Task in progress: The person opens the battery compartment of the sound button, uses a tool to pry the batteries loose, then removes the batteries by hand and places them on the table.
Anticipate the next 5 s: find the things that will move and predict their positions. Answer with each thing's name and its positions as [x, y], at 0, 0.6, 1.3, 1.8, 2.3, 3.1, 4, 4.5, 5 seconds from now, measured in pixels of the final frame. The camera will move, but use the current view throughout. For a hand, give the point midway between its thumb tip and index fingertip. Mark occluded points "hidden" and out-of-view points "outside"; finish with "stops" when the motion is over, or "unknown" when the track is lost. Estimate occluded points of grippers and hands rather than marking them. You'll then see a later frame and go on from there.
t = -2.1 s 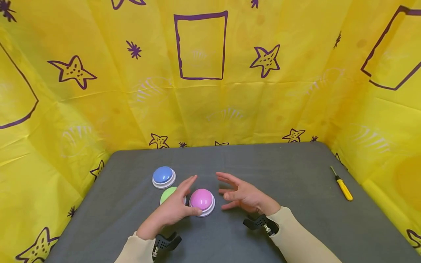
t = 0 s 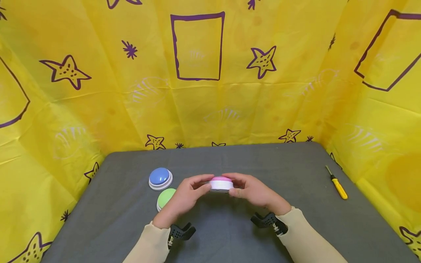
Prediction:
pink sound button with white base: [221, 184] [227, 181] [229, 182] [228, 181] [231, 188] [232, 194] stops
white battery cover: hidden hidden [228, 188] [227, 187] [231, 193] [232, 199] stops
left hand: [211, 183] [217, 184] [221, 184] [219, 183] [223, 190] [225, 195] stops
right hand: [222, 186] [231, 177] [232, 179] [230, 183] [233, 190] [233, 196] [233, 200] [232, 203] [233, 205]

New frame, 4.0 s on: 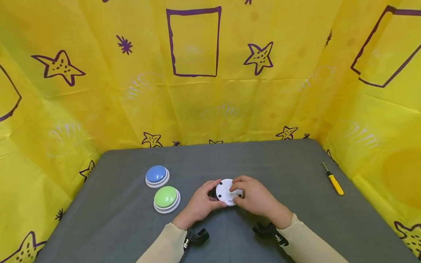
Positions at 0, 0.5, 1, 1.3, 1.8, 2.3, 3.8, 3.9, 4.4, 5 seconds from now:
white battery cover: [228, 197] [227, 196] [228, 197] [227, 197] [227, 196] [227, 196] hidden hidden [239, 165] [265, 142]
right hand: [230, 197] [230, 200] [231, 203] [232, 205] [232, 205] [233, 207] [233, 201] [235, 199] [240, 167] [266, 143]

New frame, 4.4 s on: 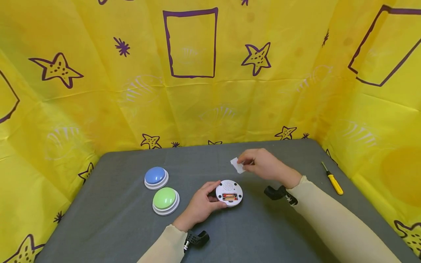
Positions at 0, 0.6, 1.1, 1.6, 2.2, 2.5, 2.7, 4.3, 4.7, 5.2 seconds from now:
white battery cover: [237, 165] [264, 142] [267, 148] [263, 150] stops
right hand: [238, 167] [265, 143] [268, 149] [265, 151] [265, 151] [267, 149] [274, 145] [342, 174] [333, 179] [328, 181]

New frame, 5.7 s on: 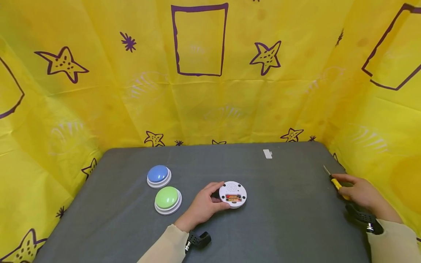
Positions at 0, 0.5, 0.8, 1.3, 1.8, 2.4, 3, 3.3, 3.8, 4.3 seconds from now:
yellow-handled screwdriver: [336, 183] [333, 177] [332, 176] [325, 171] [327, 165] [317, 162] [296, 160] [280, 167] [261, 176] [257, 178]
right hand: [335, 185] [335, 180] [333, 176] [325, 168] [328, 164] [323, 155] [305, 149] [288, 155] [267, 165] [262, 169]

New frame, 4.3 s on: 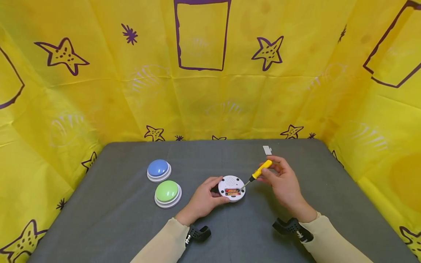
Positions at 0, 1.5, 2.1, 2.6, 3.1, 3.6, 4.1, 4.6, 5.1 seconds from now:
yellow-handled screwdriver: [257, 174] [248, 181] [258, 178] [258, 180] [257, 181] [252, 180] [254, 179] [258, 177] [258, 178]
red and black battery: [232, 190] [234, 192] [234, 192] [233, 191] [232, 189] [257, 200] stops
right hand: [262, 165] [249, 176] [264, 170] [267, 173] [267, 175] [262, 176] [265, 175] [267, 167] [263, 169]

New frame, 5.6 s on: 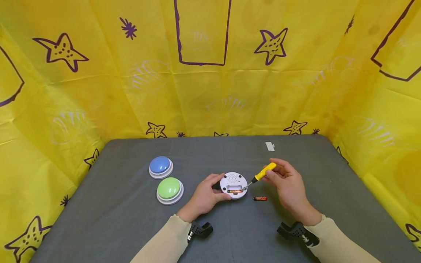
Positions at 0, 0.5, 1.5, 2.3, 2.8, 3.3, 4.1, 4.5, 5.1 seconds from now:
yellow-handled screwdriver: [259, 176] [257, 178] [256, 181] [262, 176] [268, 167] [302, 161] [341, 176] [344, 181] [336, 177]
right hand: [266, 167] [264, 170] [265, 174] [273, 169] [282, 167] [307, 163] [340, 177] [345, 181] [335, 178]

